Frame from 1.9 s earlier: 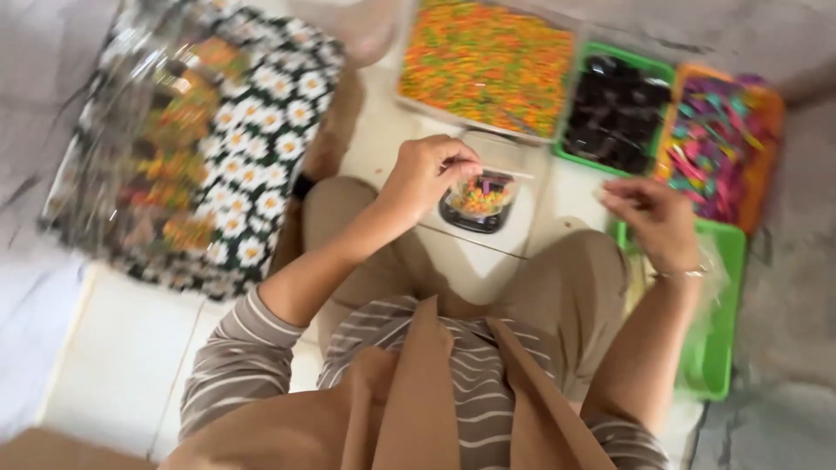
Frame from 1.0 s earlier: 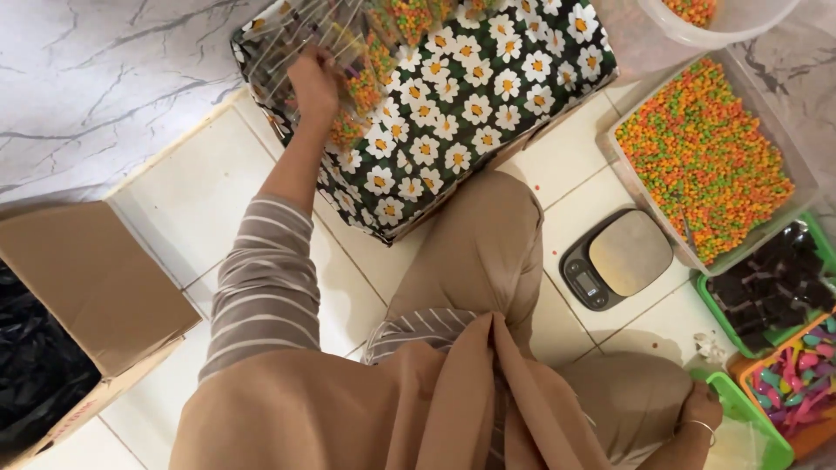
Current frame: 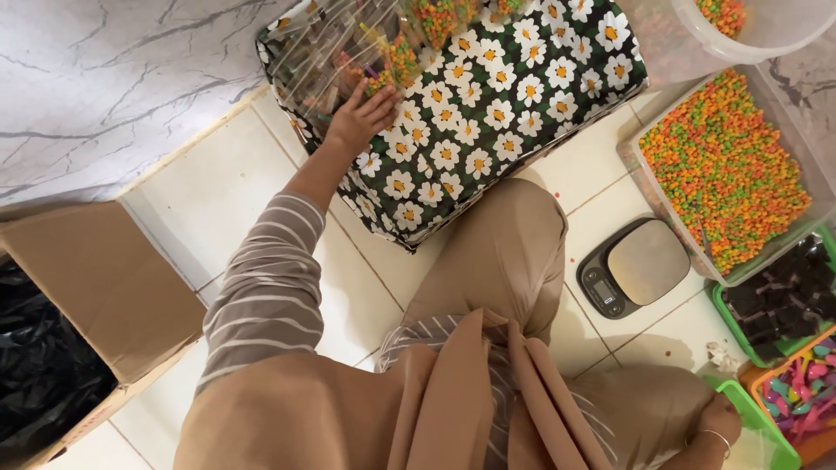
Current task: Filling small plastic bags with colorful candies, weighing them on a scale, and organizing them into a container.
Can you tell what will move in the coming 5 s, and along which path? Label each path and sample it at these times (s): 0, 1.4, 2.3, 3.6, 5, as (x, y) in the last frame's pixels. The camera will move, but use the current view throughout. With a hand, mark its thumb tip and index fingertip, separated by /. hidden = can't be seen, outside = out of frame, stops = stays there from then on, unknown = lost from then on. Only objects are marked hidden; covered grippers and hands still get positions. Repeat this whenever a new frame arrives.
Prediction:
clear bag of colorful candies: (376, 60) hidden hidden (391, 126) (391, 126)
small clear zip bag: hidden hidden outside outside (829, 450)
left hand: (366, 138)/(399, 109) (549, 166)/(556, 160) (657, 313)/(701, 323) outside outside
right hand: (726, 391)/(713, 398) (687, 453)/(695, 463) outside outside (755, 404)/(752, 390)

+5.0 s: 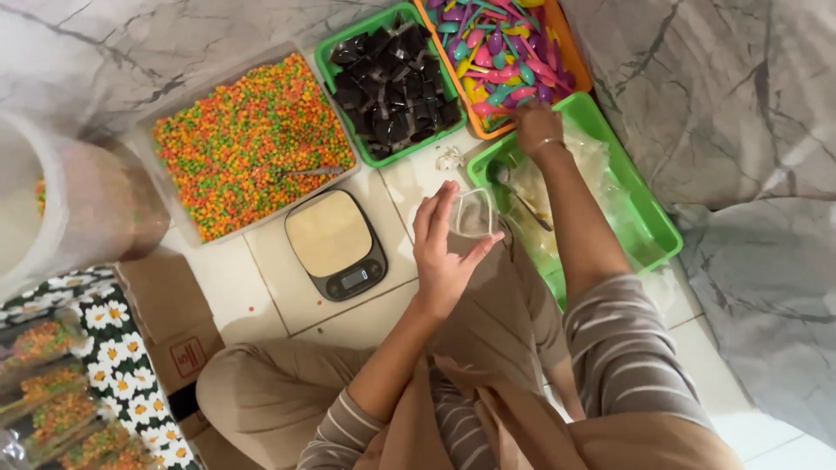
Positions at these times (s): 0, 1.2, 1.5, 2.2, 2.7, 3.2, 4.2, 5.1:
small clear zip bag: (472, 215) (478, 206) (484, 237) (406, 258) (216, 311) (174, 283) (194, 261) (219, 181)
small pink plastic spoon: hidden (551, 171) (503, 231) (318, 288) (219, 318) (175, 286) hidden hidden
metal spoon: (306, 172) (306, 172) (306, 172) (306, 172) (306, 186) (300, 175) (238, 174) (230, 154)
left hand: (504, 234)/(453, 187) (508, 222)/(458, 174) (517, 254)/(465, 202) (442, 263)/(378, 245) (250, 295)/(182, 303) (206, 267)/(145, 283) (224, 253)/(159, 266) (246, 186)/(190, 171)
right hand: (520, 123)/(509, 119) (556, 182)/(565, 159) (517, 233)/(511, 228) (401, 246)/(413, 247) (346, 172)/(347, 169) (337, 165)/(341, 160) (259, 161)/(252, 160) (276, 127)/(267, 128)

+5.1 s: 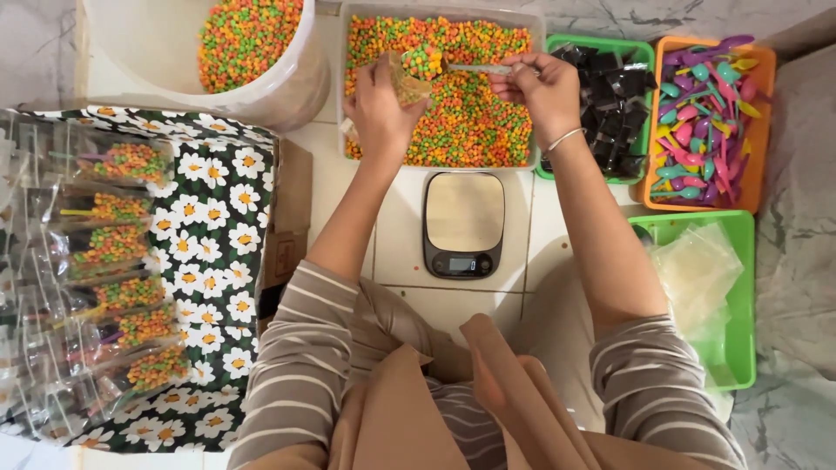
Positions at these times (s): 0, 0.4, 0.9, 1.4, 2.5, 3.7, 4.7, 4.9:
small clear zip bag: (406, 82) (408, 76) (357, 67) (369, 79) (377, 66) (429, 83) (398, 68) (390, 70)
metal spoon: (464, 67) (448, 61) (428, 124) (448, 118) (442, 104) (514, 63) (468, 118) (445, 142)
left hand: (424, 102)/(390, 56) (432, 92)/(384, 48) (388, 77)/(330, 35) (397, 92)/(348, 47) (395, 71)/(367, 47) (453, 102)/(414, 57) (424, 74)/(384, 46) (417, 78)/(367, 45)
right hand: (519, 68)/(508, 62) (493, 82)/(487, 63) (459, 129)/(453, 121) (492, 124)/(485, 117) (478, 117)/(472, 104) (573, 77)/(564, 68) (499, 128)/(494, 117) (477, 148)/(468, 141)

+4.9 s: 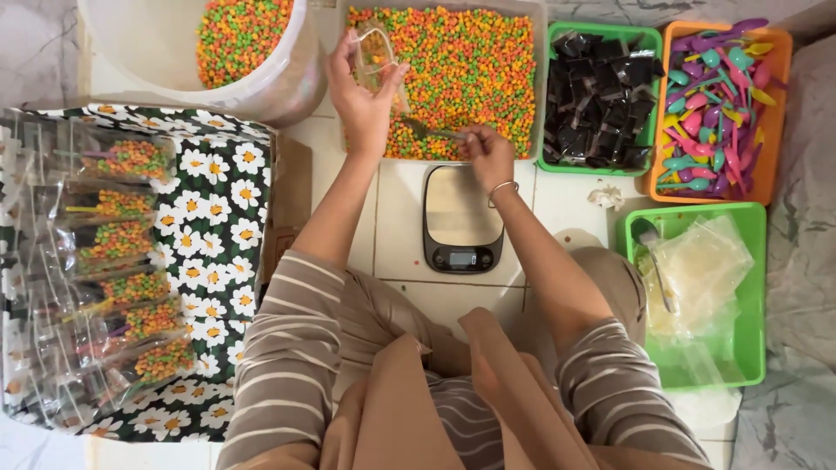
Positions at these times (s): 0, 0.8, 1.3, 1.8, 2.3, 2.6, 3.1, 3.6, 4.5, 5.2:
small clear zip bag: (378, 59) (416, 77) (419, 71) (389, 77) (405, 75) (416, 67) (425, 103) (471, 224) (457, 323) (458, 230)
metal spoon: (439, 132) (504, 37) (504, 36) (456, 139) (485, 49) (465, 43) (463, 119) (460, 117) stops
left hand: (406, 67)/(352, 34) (438, 81)/(392, 41) (437, 73)/(399, 43) (409, 80)/(367, 49) (427, 83)/(386, 47) (437, 75)/(389, 37) (439, 81)/(391, 52) (448, 122)/(433, 105) (454, 207)/(442, 188) (319, 275)/(326, 268)
right hand: (472, 138)/(463, 131) (571, 56)/(561, 45) (549, 70)/(548, 54) (489, 144)/(483, 137) (539, 62)/(530, 54) (513, 76)/(510, 58) (461, 133)/(476, 104) (458, 169)/(455, 138) (471, 216)/(475, 213) (483, 189)/(489, 184)

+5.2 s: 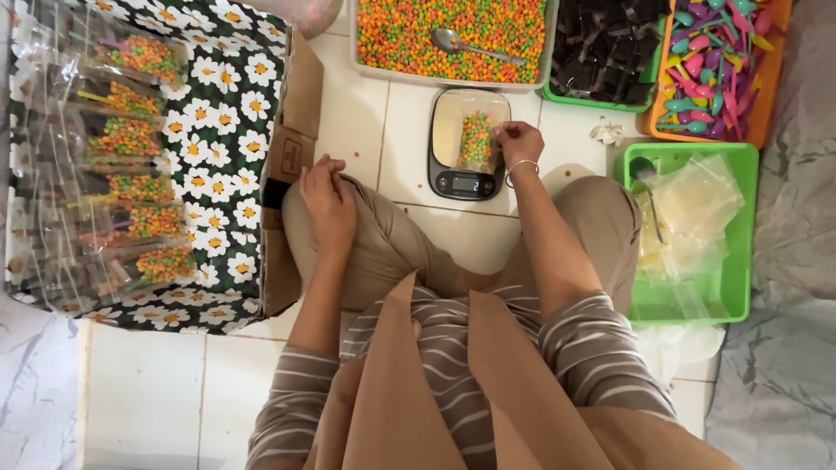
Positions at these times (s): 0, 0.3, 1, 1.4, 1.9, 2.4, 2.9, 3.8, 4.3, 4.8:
small clear zip bag: (477, 137) (482, 134) (482, 134) (482, 134) (490, 126) (494, 133) (553, 107) outside outside outside
left hand: (337, 177)/(345, 166) (333, 172)/(342, 165) (327, 173)/(338, 169) (327, 174)/(338, 170) (330, 171)/(341, 165) (338, 170)/(346, 164) (530, 155)/(472, 74) (594, 76)/(567, 25) (592, 65)/(563, 18) (598, 98)/(578, 40)
right hand: (496, 132)/(502, 127) (578, 135)/(576, 125) (610, 162)/(600, 159) (608, 157)/(598, 155) (506, 102)/(511, 103) (489, 107)/(492, 103) (523, 133)/(526, 126) (598, 13)/(596, 3) (582, 6)/outside (653, 21)/(646, 9)

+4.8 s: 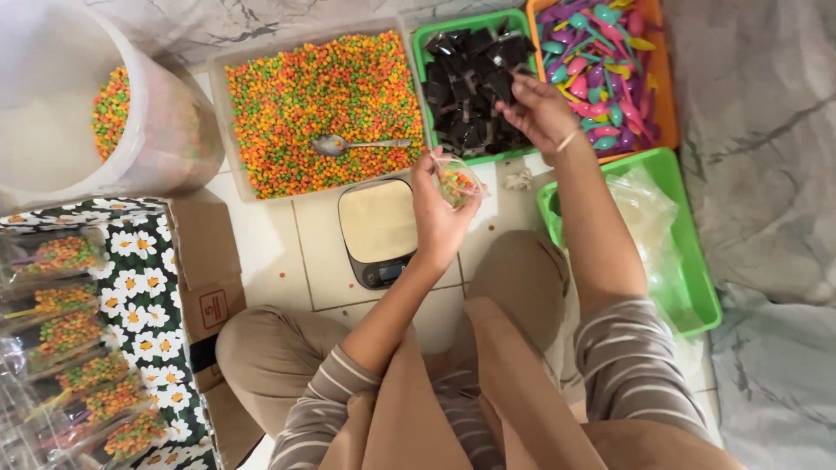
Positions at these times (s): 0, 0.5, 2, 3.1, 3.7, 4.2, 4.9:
small clear zip bag: (457, 183) (547, 419) outside hidden hidden outside outside
small dark chocolate sachet: (500, 86) (585, 187) (520, 263) (530, 315) (525, 321) (524, 305) hidden
left hand: (477, 193)/(437, 153) (527, 234)/(491, 186) (538, 263)/(496, 213) (534, 307)/(530, 290) (537, 324)/(523, 317) (519, 302)/(508, 294) (511, 303)/(479, 291)
right hand: (518, 89)/(511, 77) (604, 183)/(609, 175) (541, 267)/(539, 278) (549, 317)/(550, 310) (540, 317)/(552, 307) (539, 289)/(554, 265) (523, 292)/(526, 286)

